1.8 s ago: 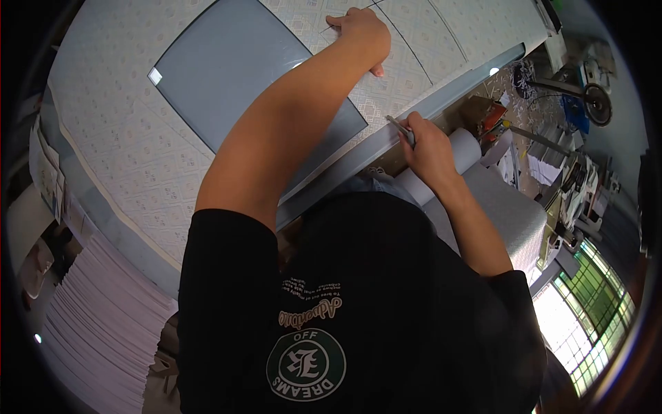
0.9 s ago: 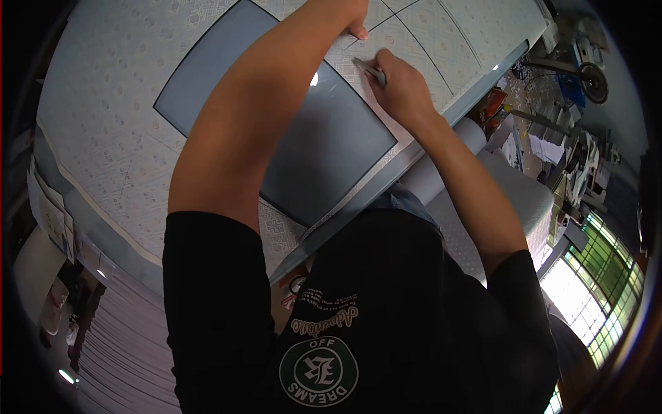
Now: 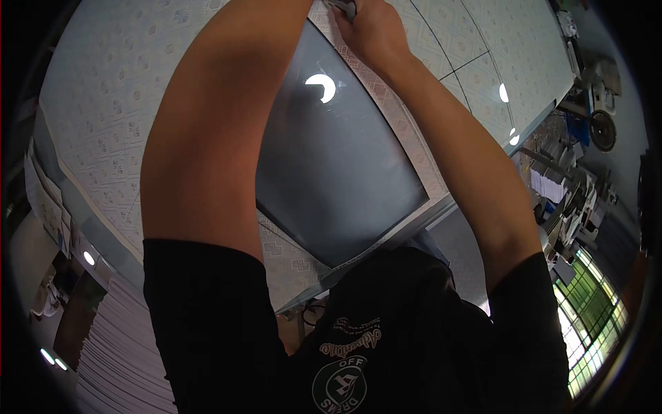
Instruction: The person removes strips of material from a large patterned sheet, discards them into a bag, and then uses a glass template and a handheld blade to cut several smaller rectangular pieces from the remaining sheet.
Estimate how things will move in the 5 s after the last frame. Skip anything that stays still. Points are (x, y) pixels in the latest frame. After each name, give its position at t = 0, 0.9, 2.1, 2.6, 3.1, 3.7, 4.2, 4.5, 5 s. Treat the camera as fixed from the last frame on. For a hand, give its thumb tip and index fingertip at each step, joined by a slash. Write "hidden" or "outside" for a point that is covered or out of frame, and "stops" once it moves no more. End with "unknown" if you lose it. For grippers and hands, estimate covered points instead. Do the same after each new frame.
handheld blade: (343, 6) (506, 71) (524, 53) (539, 67) (548, 80) stops
glass template with black cross lines: (454, 71) (489, 47) (504, 33) (496, 31) (501, 33) (502, 36) stops
rectangular patterned sheet piece: (450, 68) (450, 68) (368, 157) (387, 158) stops
left hand: (380, 8)/outside (402, 131)/(395, 103) (406, 219)/(380, 228) (527, 118)/(520, 93) (527, 120)/(519, 93) (524, 120)/(518, 98) unknown
right hand: (335, 9)/outside (497, 76)/(502, 58) (518, 60)/(523, 46) (536, 83)/(537, 72) (544, 98)/(546, 87) stops

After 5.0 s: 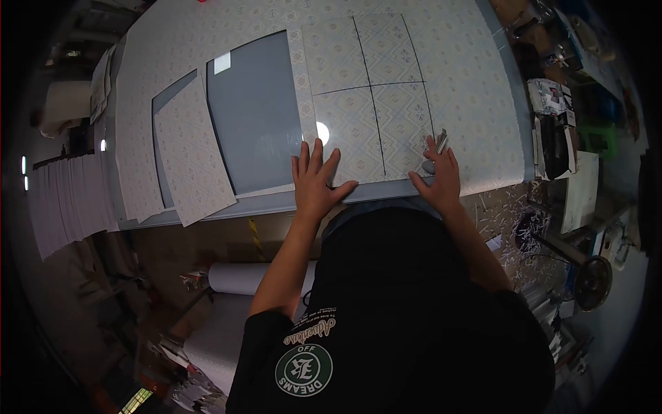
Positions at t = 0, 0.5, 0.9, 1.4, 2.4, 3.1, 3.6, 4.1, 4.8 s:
handheld blade: (438, 148) (437, 148) (437, 148) (437, 147) (437, 147) (464, 178) (455, 192) (451, 181) (451, 178)
left hand: (354, 184)/(337, 153) (353, 184)/(335, 153) (353, 183)/(335, 152) (352, 183)/(334, 152) (353, 183)/(335, 154) (353, 184)/(336, 151) (375, 159)/(363, 137) (419, 149)/(417, 99) (418, 147)/(416, 99)

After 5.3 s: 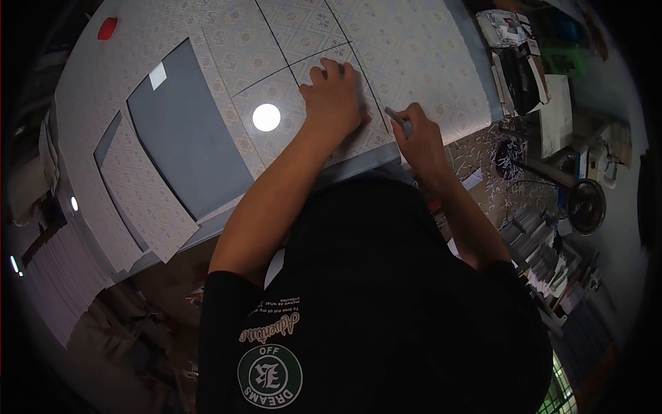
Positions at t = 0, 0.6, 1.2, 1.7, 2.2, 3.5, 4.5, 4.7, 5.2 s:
handheld blade: (398, 120) (373, 61) outside outside outside (322, 19) (408, 134) (407, 134) (403, 136)
left hand: (362, 117)/(345, 66) (307, 49)/(286, 16) (306, 56)/(286, 9) (301, 54)/(285, 8) (299, 56)/(286, 6) (309, 132)/(271, 111) (329, 137)/(277, 107) stops
right hand: (393, 121)/(402, 115) (369, 64)/(377, 56) outside outside outside (318, 22)/(320, 17) (412, 134)/(407, 130) (410, 134)/(407, 131) (403, 135)/(406, 130)

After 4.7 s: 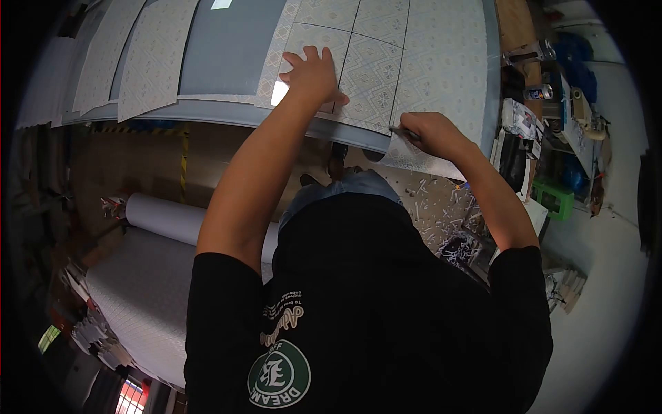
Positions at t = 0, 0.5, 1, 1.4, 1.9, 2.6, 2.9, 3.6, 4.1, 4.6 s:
handheld blade: (407, 132) (402, 132) (341, 114) (309, 109) (287, 108) (273, 113) (271, 113) (278, 68) (298, 4) outside
left hand: (344, 100)/(323, 52) (343, 100)/(322, 53) (319, 93)/(315, 54) (288, 84)/(317, 56) (287, 84)/(314, 55) (295, 80)/(323, 57) (297, 77)/(318, 61) (324, 31)/(337, 25) (334, 11)/(347, 6) outside
right hand: (408, 135)/(409, 128) (403, 131)/(408, 128) (345, 118)/(342, 109) (309, 112)/(310, 104) (283, 110)/(285, 103) (270, 119)/(276, 109) (268, 116)/(275, 112) (276, 69)/(284, 66) (296, 5)/(302, 5) outside

